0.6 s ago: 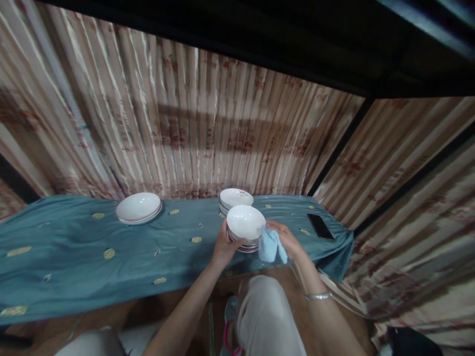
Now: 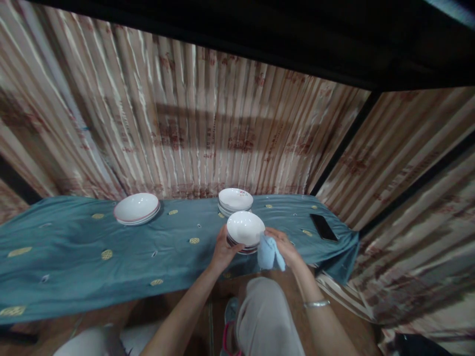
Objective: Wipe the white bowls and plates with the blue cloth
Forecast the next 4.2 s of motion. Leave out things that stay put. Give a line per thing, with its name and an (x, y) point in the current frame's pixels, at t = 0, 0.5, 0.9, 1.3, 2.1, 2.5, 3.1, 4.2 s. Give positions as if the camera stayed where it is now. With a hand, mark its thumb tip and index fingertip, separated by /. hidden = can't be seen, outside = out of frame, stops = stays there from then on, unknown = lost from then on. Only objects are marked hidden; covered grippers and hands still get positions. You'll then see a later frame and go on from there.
light blue cloth: (269, 253) (267, 250) (183, 241) (156, 241) (163, 242) (166, 248) (175, 240) (166, 250)
left hand: (245, 243)/(235, 224) (239, 245)/(223, 225) (159, 237)/(183, 241) (149, 237)/(151, 231) (147, 239)/(151, 238) (162, 237)/(163, 237) (166, 242)/(163, 230) (129, 233)/(116, 234)
right hand: (262, 231)/(259, 231) (264, 228)/(261, 221) (181, 229)/(185, 215) (161, 228)/(164, 220) (178, 236)/(180, 229) (170, 240)/(171, 243) (187, 236)/(184, 228) (172, 242)/(170, 244)

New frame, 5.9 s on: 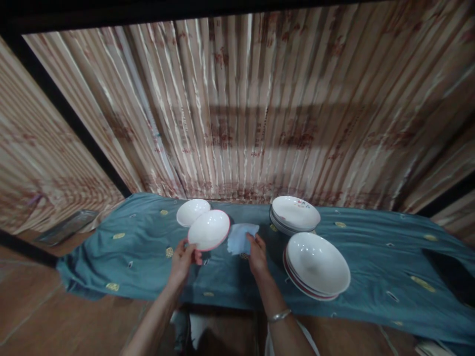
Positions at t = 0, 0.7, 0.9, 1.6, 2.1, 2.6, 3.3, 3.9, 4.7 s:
light blue cloth: (241, 238) (240, 244) (234, 247) (236, 234) (233, 257) (228, 242) (238, 244) (229, 252) (233, 229)
white bowl with red rim and red motifs: (209, 230) (229, 244) (234, 245) (234, 246) (237, 245) (238, 245) (236, 245) (238, 245) (234, 249)
left hand: (198, 242)/(193, 239) (213, 247)/(215, 241) (216, 246)/(218, 238) (223, 245)/(223, 234) (222, 245)/(222, 235) (224, 247)/(224, 235) stops
right hand: (247, 232)/(244, 232) (237, 252)/(234, 248) (232, 255)/(228, 255) (236, 243)/(233, 231) (239, 260)/(230, 260) (229, 247)/(225, 232) (245, 251)/(239, 244) (231, 251)/(223, 249) (236, 239)/(236, 222)

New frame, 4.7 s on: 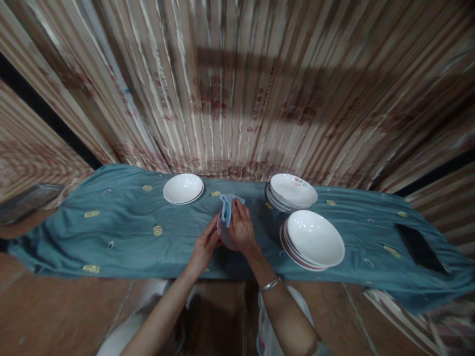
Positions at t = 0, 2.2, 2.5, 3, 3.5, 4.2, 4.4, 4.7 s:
light blue cloth: (228, 208) (227, 210) (238, 213) (234, 229) (232, 216) (242, 227) (239, 236) (232, 234)
left hand: (221, 229)/(220, 215) (231, 243)/(226, 223) (232, 244)/(225, 217) stops
right hand: (232, 217)/(231, 200) (229, 209)/(231, 218) (241, 214)/(242, 217) (232, 234)/(234, 242) (230, 215)/(227, 214) (249, 230)/(246, 228) (242, 240)/(239, 241) (233, 239)/(225, 238)

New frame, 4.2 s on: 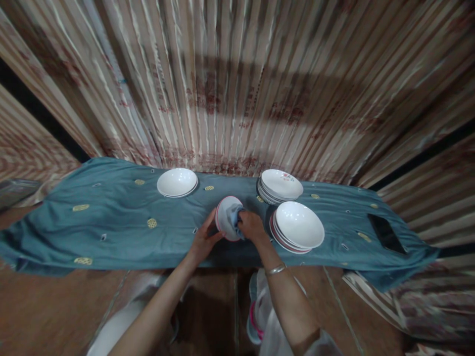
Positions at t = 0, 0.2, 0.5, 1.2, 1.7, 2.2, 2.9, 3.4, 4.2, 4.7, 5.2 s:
light blue cloth: (235, 219) (232, 227) (225, 225) (228, 202) (240, 212) (240, 245) (223, 217) (229, 216) (240, 213) (249, 210) hidden
left hand: (226, 231)/(218, 207) (226, 231)/(218, 207) (225, 231)/(218, 208) (225, 232)/(220, 209) (226, 232)/(218, 209) (223, 228)/(217, 209) (222, 225)/(219, 209) (224, 227)/(219, 210) (215, 220)/(213, 209) (209, 216)/(208, 209) (198, 215)/(203, 214)
right hand: (241, 221)/(238, 220) (235, 230)/(232, 231) (227, 229)/(219, 228) (234, 203)/(229, 196) (247, 212)/(246, 211) (242, 238)/(239, 239) (224, 220)/(218, 216) (233, 223)/(230, 218) (223, 225)/(225, 231) (241, 208)/(236, 210) unknown

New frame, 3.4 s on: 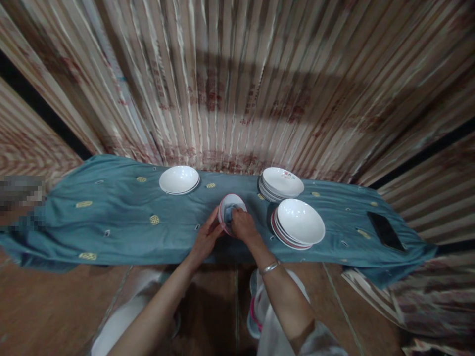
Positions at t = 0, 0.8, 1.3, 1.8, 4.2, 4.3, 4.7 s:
light blue cloth: (230, 213) (241, 209) (250, 206) hidden (210, 204) (210, 206) (231, 202)
white bowl with red rim and red motifs: (232, 214) (232, 210) (234, 211) (225, 216) hidden (222, 210) (218, 216)
left hand: (226, 224)/(221, 206) (217, 217)/(215, 206) (210, 213)/(210, 206) (200, 211)/(205, 210) unknown
right hand: (234, 219)/(231, 215) (225, 222)/(227, 227) (243, 204)/(238, 207) unknown

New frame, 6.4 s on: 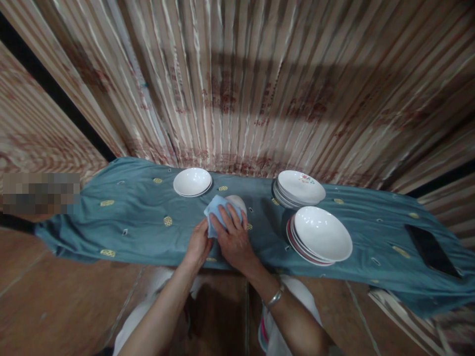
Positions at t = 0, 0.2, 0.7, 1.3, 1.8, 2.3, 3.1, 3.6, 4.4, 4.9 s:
light blue cloth: (217, 213) (220, 211) (243, 211) (249, 211) (243, 206) (223, 210) (237, 212) (230, 220) (214, 219) (227, 207)
white bowl with red rim and red motifs: (232, 212) (233, 212) (227, 218) (234, 216) (232, 220) (233, 212) (222, 213) (215, 214) (222, 209) (222, 213)
left hand: (215, 218)/(215, 220) (215, 217)/(215, 220) (212, 216)/(217, 218) (221, 219)/(225, 220) (222, 220)/(224, 218) (219, 223)/(218, 222) (209, 211)/(213, 210) (201, 213)/(209, 205) (206, 214)/(209, 213) (211, 211)/(217, 210)
right hand: (219, 231)/(209, 216) (222, 227)/(214, 211) (245, 208)/(241, 198) (252, 205)/(246, 197) (246, 211)/(243, 195) (225, 224)/(219, 208) (241, 209)/(238, 201) (221, 234)/(235, 217) (212, 241)/(207, 224) (229, 217)/(230, 199)

